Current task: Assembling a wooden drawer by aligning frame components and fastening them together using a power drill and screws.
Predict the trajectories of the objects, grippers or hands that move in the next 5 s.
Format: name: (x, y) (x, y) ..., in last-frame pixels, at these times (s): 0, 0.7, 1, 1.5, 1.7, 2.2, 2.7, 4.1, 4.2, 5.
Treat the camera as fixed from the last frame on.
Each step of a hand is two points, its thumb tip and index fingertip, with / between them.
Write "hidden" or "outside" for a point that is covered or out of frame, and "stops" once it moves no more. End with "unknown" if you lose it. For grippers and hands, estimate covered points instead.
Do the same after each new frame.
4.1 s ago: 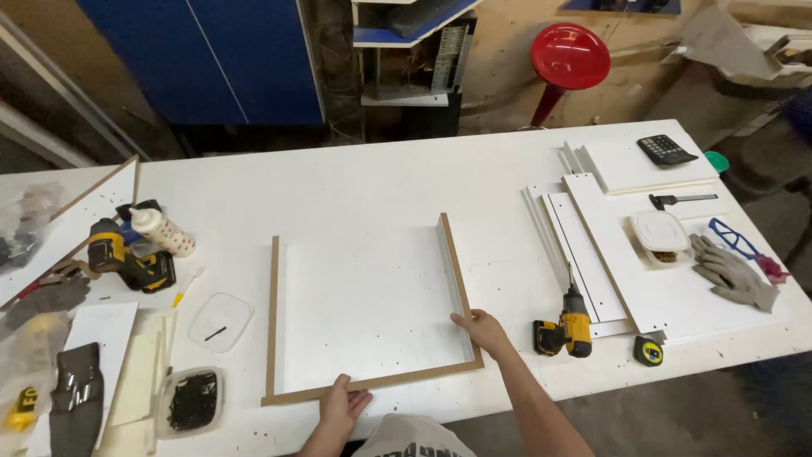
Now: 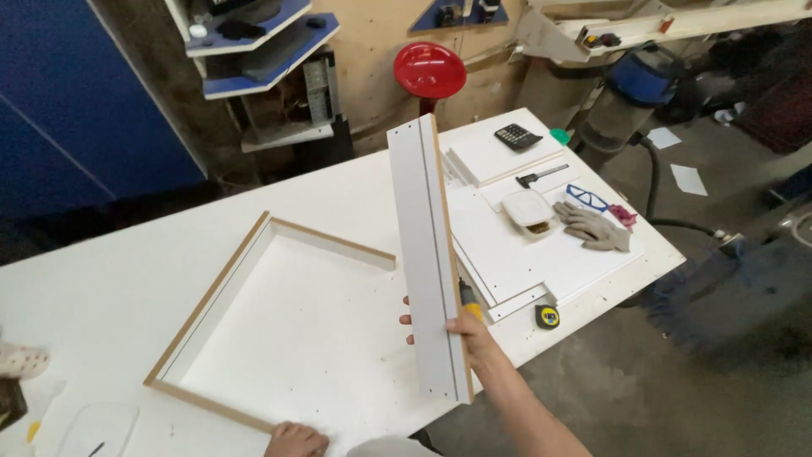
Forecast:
white wooden drawer frame: (285, 330) (272, 323) (262, 329) (259, 325) (260, 328) (270, 313) (279, 304) (258, 316) stops
white grooved drawer side panel: (429, 260) (372, 345) (360, 352) (356, 342) (352, 344) (358, 321) stops
yellow and black cordless drill: (471, 305) (471, 305) (471, 305) (471, 305) (471, 305) (471, 305) (471, 305) (448, 359) (443, 367) (431, 380)
left hand: (312, 451)/(320, 452) (314, 447)/(318, 436) outside/(315, 440) (310, 452)/(314, 435) (311, 449)/(315, 432) (331, 424)/(329, 410) (336, 417)/(333, 402) outside outside (135, 452)/(136, 440)
right hand: (446, 324)/(415, 294) (352, 380)/(371, 347) (340, 382)/(364, 351) (323, 377)/(354, 355) (318, 376)/(349, 354) (323, 378)/(352, 364) (356, 372)/(359, 384) (426, 359)/(447, 359) (420, 366)/(442, 366) (410, 384)/(427, 384)

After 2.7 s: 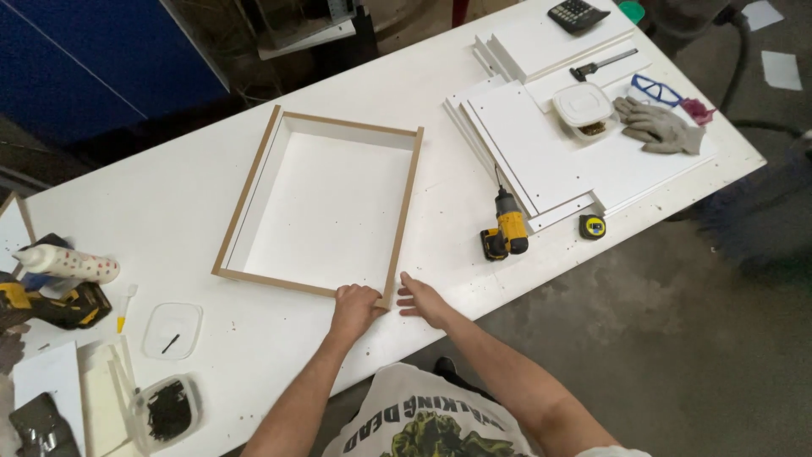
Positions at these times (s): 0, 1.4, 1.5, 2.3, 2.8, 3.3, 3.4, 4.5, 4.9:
white wooden drawer frame: (322, 208) (304, 219) (304, 219) (304, 219) (304, 219) (304, 219) (304, 219) (304, 219) (322, 209)
yellow and black cordless drill: (509, 226) (493, 262) (489, 268) (478, 280) (437, 341) (428, 366) (425, 366) (451, 383) (515, 413)
black screw: hidden hidden hidden (215, 327) (244, 332) (274, 337) (277, 340) (337, 315) (429, 316)
left hand: (383, 314)/(379, 301) (190, 399)/(183, 399) (194, 398)/(192, 399) (214, 332)/(213, 322) (288, 341)/(291, 333) (272, 342)/(277, 332) (274, 345)/(278, 334) (298, 326)/(320, 292) (381, 314)/(398, 281)
right hand: (401, 273)/(403, 286) (469, 263)/(489, 264) (463, 269)/(484, 269) (453, 285)/(470, 286) (408, 343)/(427, 325) (389, 380)/(406, 353) (384, 381)/(400, 355) (420, 389)/(433, 375) (482, 406)/(485, 408)

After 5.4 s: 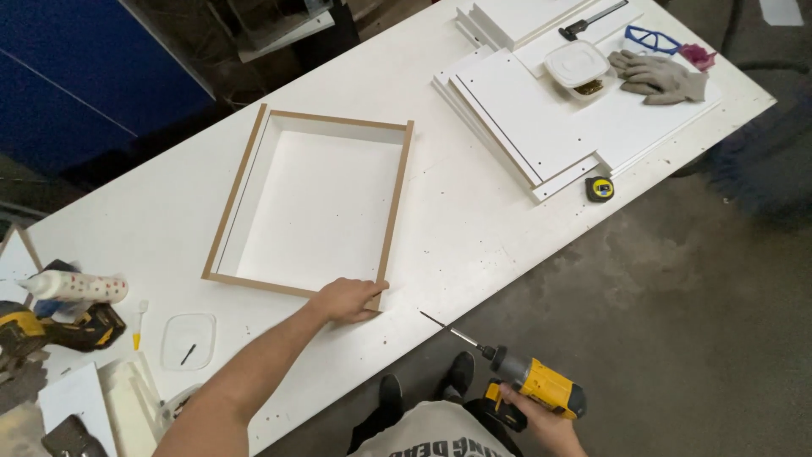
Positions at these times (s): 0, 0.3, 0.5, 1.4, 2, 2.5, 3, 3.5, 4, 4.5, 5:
yellow and black cordless drill: (537, 383) (518, 396) (500, 378) (465, 335) (456, 331) (451, 331) (448, 330) (446, 329) (443, 327) (442, 326) (424, 382)
black screw: (433, 319) (419, 331) (411, 326) (384, 317) (383, 315) (381, 316) (380, 316) (378, 314) (377, 314) (375, 311) hidden
left hand: (376, 314)/(386, 287) (375, 312)/(384, 289) (374, 315)/(388, 290) (372, 314)/(381, 296) (366, 318)/(378, 299) (370, 316)/(379, 300) (372, 315)/(377, 301) (372, 315)/(374, 302) (370, 319)/(374, 301) (369, 318)/(376, 301) (374, 312)/(378, 296)
right hand: (510, 385)/(521, 375) (490, 403)/(496, 396) (472, 390)/(480, 396) (447, 348)/(454, 354) (433, 341)/(445, 357) (431, 346)/(430, 347) (427, 344)/(426, 347) (424, 342)/(433, 353) (421, 339)/(434, 355) (418, 336)/(433, 356) (403, 380)/(410, 376)

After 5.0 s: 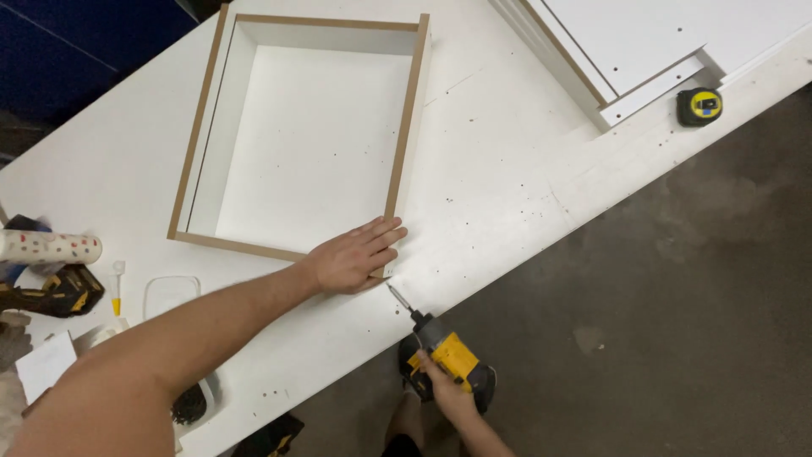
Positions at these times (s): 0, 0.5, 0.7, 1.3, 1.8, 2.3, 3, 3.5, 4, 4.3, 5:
yellow and black cordless drill: (448, 355) (520, 417) (547, 421) (503, 408) (479, 403) (495, 409) (499, 433) (513, 418) (540, 350) (524, 334) (493, 300)
black screw: hidden hidden hidden hidden (186, 373) (270, 359) (279, 401) (301, 384) (403, 284) (423, 288) (407, 275)
left hand: (387, 277)/(391, 258) (382, 289)/(374, 245) (312, 369)/(301, 349) (224, 372)/(221, 369) (190, 368)/(199, 363) (266, 360)/(269, 347) (281, 407)/(280, 402) (309, 393)/(318, 376) (367, 293)/(371, 232) (391, 285)/(385, 223) (385, 279)/(393, 219)
right hand: (423, 354)/(432, 347) (497, 415)/(517, 406) (516, 411)/(533, 407) (467, 409)/(481, 410) (443, 405)/(455, 405) (443, 409)/(458, 414) (434, 437)/(447, 452) (458, 426)/(493, 444) (488, 355)/(502, 377) (487, 343)/(498, 362) (465, 313)/(476, 327)

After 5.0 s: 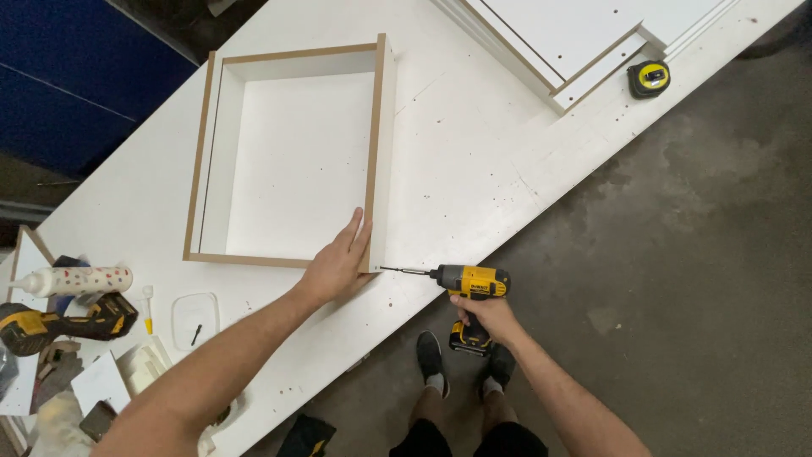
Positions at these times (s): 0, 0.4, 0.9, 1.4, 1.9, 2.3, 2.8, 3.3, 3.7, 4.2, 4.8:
white wooden drawer frame: (288, 159) (289, 160) (281, 164) (283, 163) (283, 160) (286, 161) (284, 157) (285, 158) (279, 162) (274, 169) (282, 196)
white grooved drawer side panel: (378, 155) (380, 155) (372, 154) (374, 152) (375, 150) (378, 151) (377, 147) (376, 149) (372, 151) (368, 157) (369, 205)
yellow and black cordless drill: (472, 283) (473, 276) (472, 271) (469, 270) (467, 268) (464, 271) (460, 266) (459, 267) (435, 354) (509, 301) (532, 134)
left hand: (372, 276)/(371, 221) (376, 281)/(374, 226) (374, 273)/(372, 224) (380, 276)/(374, 223) (376, 275)/(375, 224) (377, 276)/(376, 224) (377, 275)/(376, 224) (381, 276)/(375, 222) (379, 274)/(373, 220) (383, 263)/(361, 211) (347, 296)/(340, 297)
right hand: (448, 298)/(459, 310) (450, 291)/(461, 304) (452, 288)/(460, 298) (449, 289)/(454, 296) (447, 290)/(453, 297) (442, 290)/(448, 298) (439, 288)/(444, 297) (435, 285)/(437, 295) (411, 349)/(411, 382) (484, 305)/(490, 294) (508, 141)/(521, 122)

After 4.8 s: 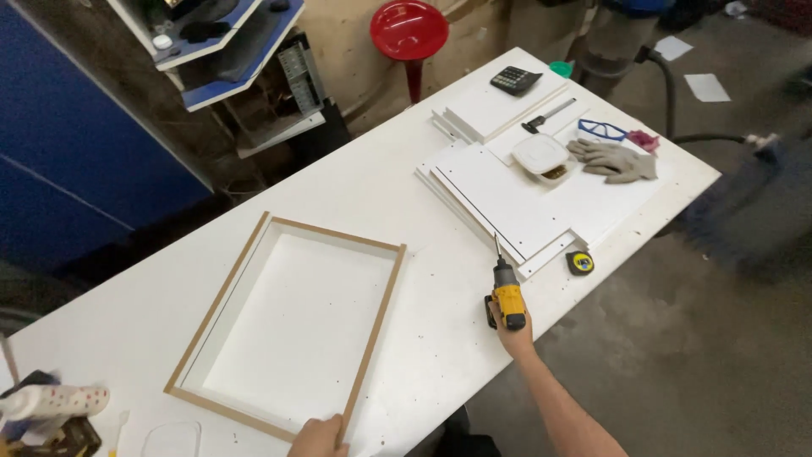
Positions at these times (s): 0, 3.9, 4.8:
yellow and black cordless drill: (509, 300) outside outside
black screw: hidden (472, 297) (476, 322)
left hand: (343, 433)/(334, 434) (465, 303)/(463, 294) (437, 378)/(433, 356)
right hand: (492, 303)/(500, 289) outside outside

